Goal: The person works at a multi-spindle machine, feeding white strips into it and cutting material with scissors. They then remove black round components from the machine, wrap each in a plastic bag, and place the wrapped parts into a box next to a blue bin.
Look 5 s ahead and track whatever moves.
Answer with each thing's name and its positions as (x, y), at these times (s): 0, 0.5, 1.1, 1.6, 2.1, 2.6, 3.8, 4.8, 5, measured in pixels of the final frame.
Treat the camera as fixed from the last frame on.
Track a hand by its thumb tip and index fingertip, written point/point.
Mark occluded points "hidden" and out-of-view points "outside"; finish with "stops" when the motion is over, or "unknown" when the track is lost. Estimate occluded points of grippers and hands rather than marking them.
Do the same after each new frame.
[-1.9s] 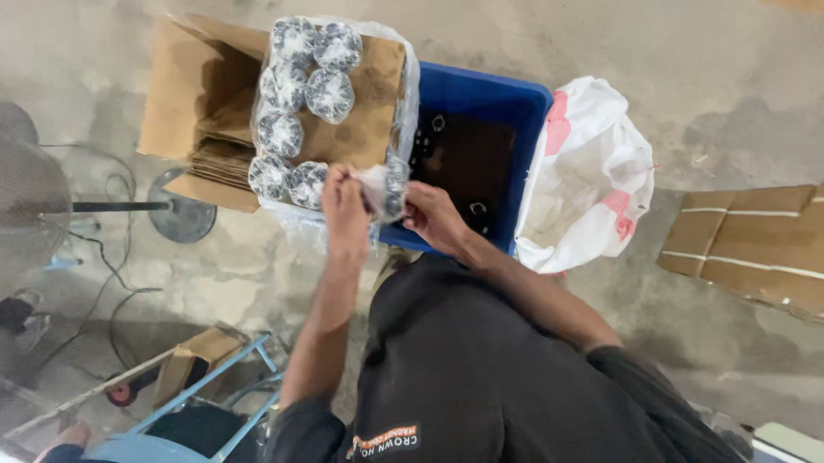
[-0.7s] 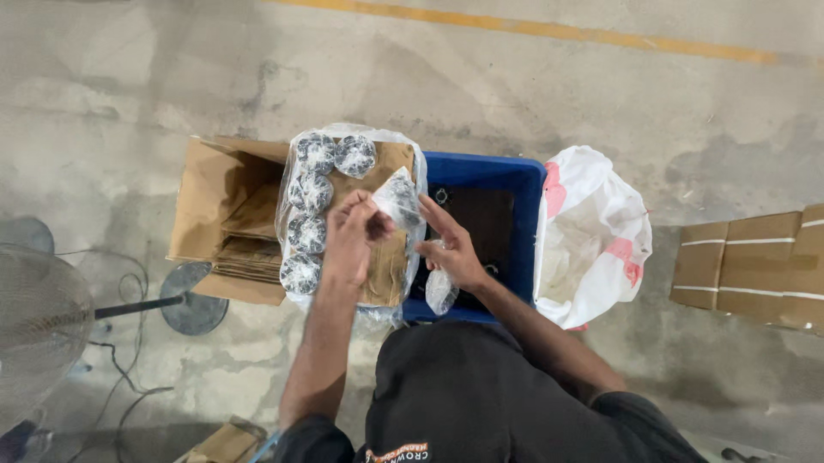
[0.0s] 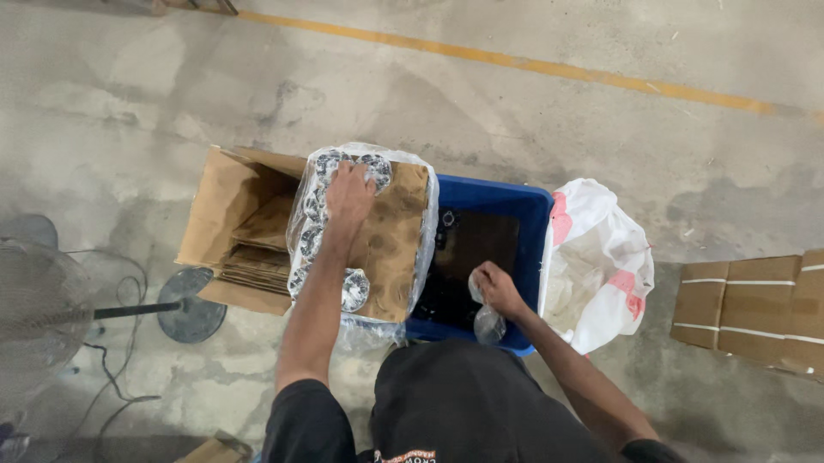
black round part in plastic wrap: (372, 172) (402, 180) (473, 281) (470, 277) stops
black round part in plastic wrap: (327, 167) (327, 167) (327, 167) (327, 167) (327, 167) (341, 166) (510, 359) (511, 316) (511, 319)
bunch of empty clear plastic bags: (487, 315) (481, 291) (474, 320) (486, 321) (499, 305) (520, 326) (526, 370) (544, 346) (543, 347)
left hand: (373, 175)/(366, 163) (387, 162)/(381, 159) (467, 254)/(470, 258) (470, 274)/(468, 275) (377, 225)/(376, 224) (345, 164)/(339, 169) (513, 327)/(510, 334) (504, 288)/(501, 296) (501, 294)/(498, 301)
right hand: (474, 273)/(474, 276) (473, 258)/(476, 246) (479, 266)/(470, 269) (477, 288)/(470, 290) (490, 272)/(492, 271) (501, 286)/(500, 288) (500, 332)/(494, 340) (518, 310)/(507, 309) (522, 312)/(513, 312)

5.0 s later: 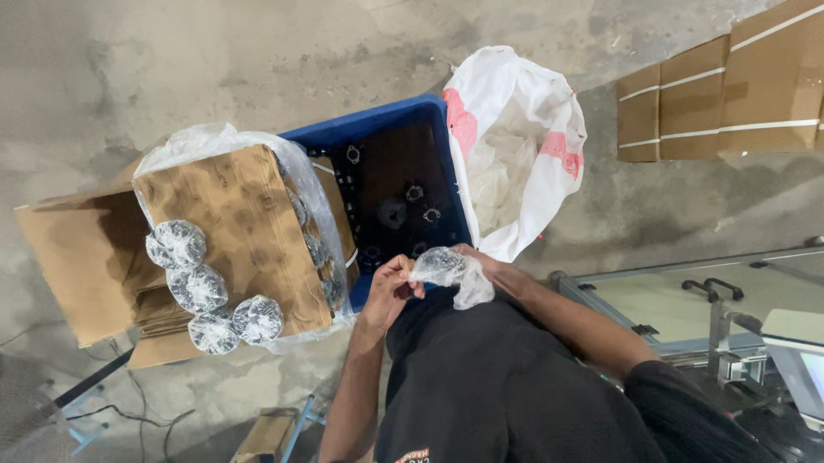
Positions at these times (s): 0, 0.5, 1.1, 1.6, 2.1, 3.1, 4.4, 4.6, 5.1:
black round part in plastic wrap: (176, 244) (176, 244) (176, 244) (176, 244) (172, 226) (429, 214) hidden hidden hidden
bunch of empty clear plastic bags: (472, 288) (452, 277) (446, 262) (437, 260) (410, 273) (467, 254) hidden hidden hidden
left hand: (404, 273)/(406, 279) (388, 213)/(384, 199) (401, 230)/(401, 229) (241, 277)/(236, 276) (159, 234)/(148, 240) (406, 239)/(403, 240) (416, 206)/(402, 199) (416, 163)/(397, 160) (422, 167)/(411, 172)
right hand: (441, 263)/(434, 265) (438, 260)/(441, 256) (428, 218)/(418, 205) (413, 239)/(419, 235) (369, 250)/(371, 231) (456, 207)/(451, 209) (475, 192)/(469, 161) (460, 191)/(455, 171) (508, 197)/(507, 190)

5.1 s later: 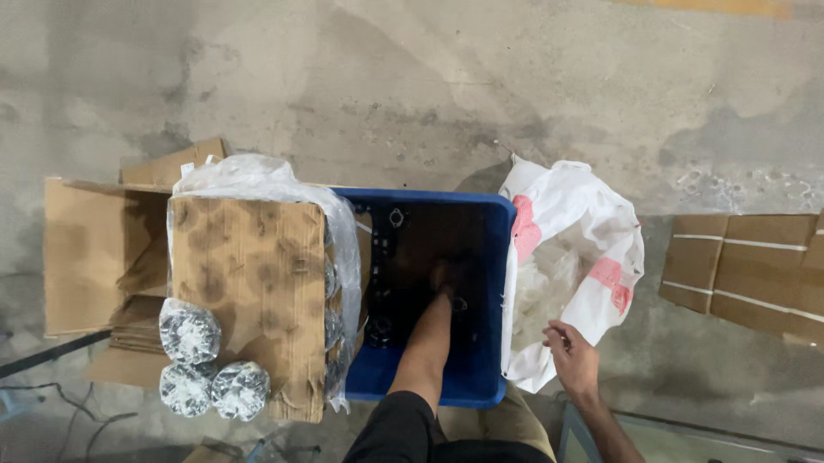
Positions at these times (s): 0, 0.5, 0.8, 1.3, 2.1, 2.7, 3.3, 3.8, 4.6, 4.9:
stack of black stator cores: hidden hidden hidden (387, 242) (439, 321) (413, 400) (374, 392) (487, 451) outside hidden
stack of black stator cores: hidden hidden hidden hidden hidden (433, 299) (429, 289) outside outside hidden
left hand: (465, 257)/(452, 258) (404, 219)/(390, 208) (411, 230)/(401, 214) (413, 264)/(399, 224) (444, 327)/(428, 299) (390, 387)/(429, 361) (353, 388)/(404, 356) (486, 450)/(510, 442) outside outside
right hand: (548, 325)/(548, 316) (374, 202)/(375, 194) (377, 223)/(379, 218) (408, 213)/(416, 206) (391, 255)/(399, 239) (416, 295)/(422, 287) (425, 282)/(436, 271) outside outside outside

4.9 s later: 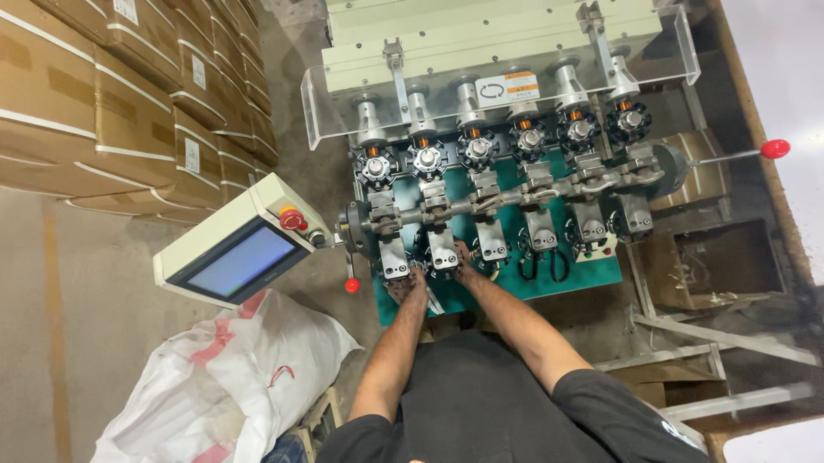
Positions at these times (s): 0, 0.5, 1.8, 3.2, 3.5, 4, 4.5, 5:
roll of masking tape: (483, 267) (480, 271) (486, 337) (486, 330) (481, 340) (477, 333) (469, 344) (473, 334)
left hand: (406, 251)/(406, 247) (408, 268)/(400, 266) (501, 261)/(477, 231) (518, 317)/(509, 322) (478, 267)/(468, 267) (502, 309)/(488, 306) (474, 267)/(466, 264) (499, 322)/(487, 324)
right hand: (434, 246)/(437, 241) (495, 292)/(484, 272) (490, 296)/(488, 298) (490, 309)/(477, 299) (474, 306)/(474, 309) (483, 312)/(473, 309) (467, 306)/(466, 310) (481, 320)/(466, 308)

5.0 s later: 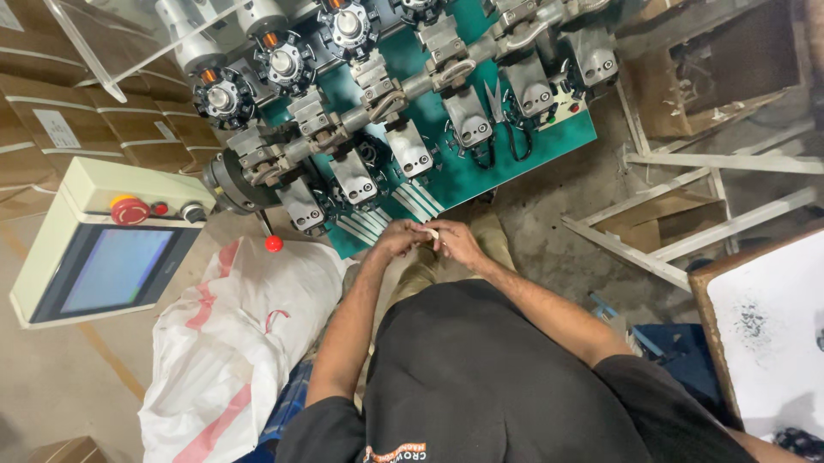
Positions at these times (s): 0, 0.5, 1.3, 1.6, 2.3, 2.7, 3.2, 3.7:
roll of masking tape: (431, 237) (426, 234) (429, 250) (454, 257) (429, 253) (428, 255) (468, 201) (427, 145)
left hand: (447, 224)/(437, 228) (427, 210)/(423, 211) (389, 174)/(381, 175) (402, 223)/(395, 205) (394, 207)/(392, 207) (385, 195)/(370, 196) (367, 211)/(360, 204) (310, 267)/(314, 268)
right hand: (429, 225)/(412, 216) (421, 225)/(419, 215) (414, 218)/(413, 222) (431, 229)/(427, 231) (402, 232)/(406, 230) (406, 221)/(406, 225) (451, 227)/(439, 198) (567, 111)/(571, 106)

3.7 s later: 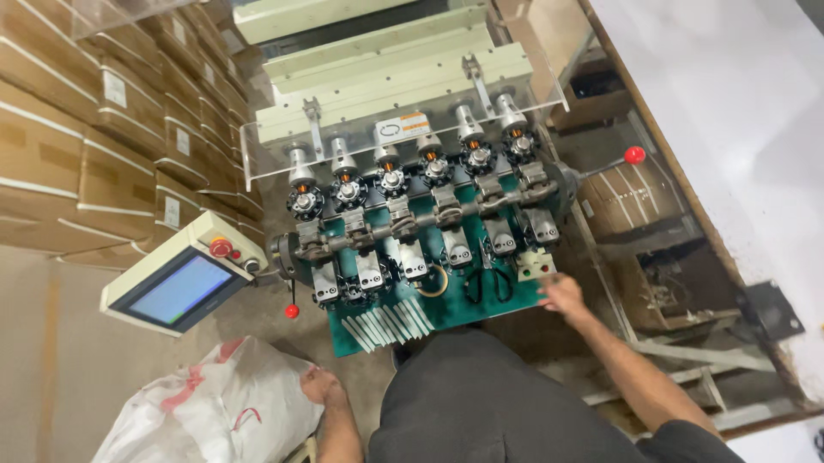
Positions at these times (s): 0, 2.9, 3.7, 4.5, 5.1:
long metal lever with red knob: (613, 163) (586, 180) (599, 171) stops
left hand: (308, 357)/(311, 361) (283, 277)/(280, 277) (273, 292)/(269, 287) (357, 300)/(377, 293) (394, 328)/(414, 339)
right hand: (538, 273)/(544, 272) (601, 171)/(604, 163) (605, 170)/(616, 158) (611, 169)/(629, 159) (606, 170)/(627, 159)

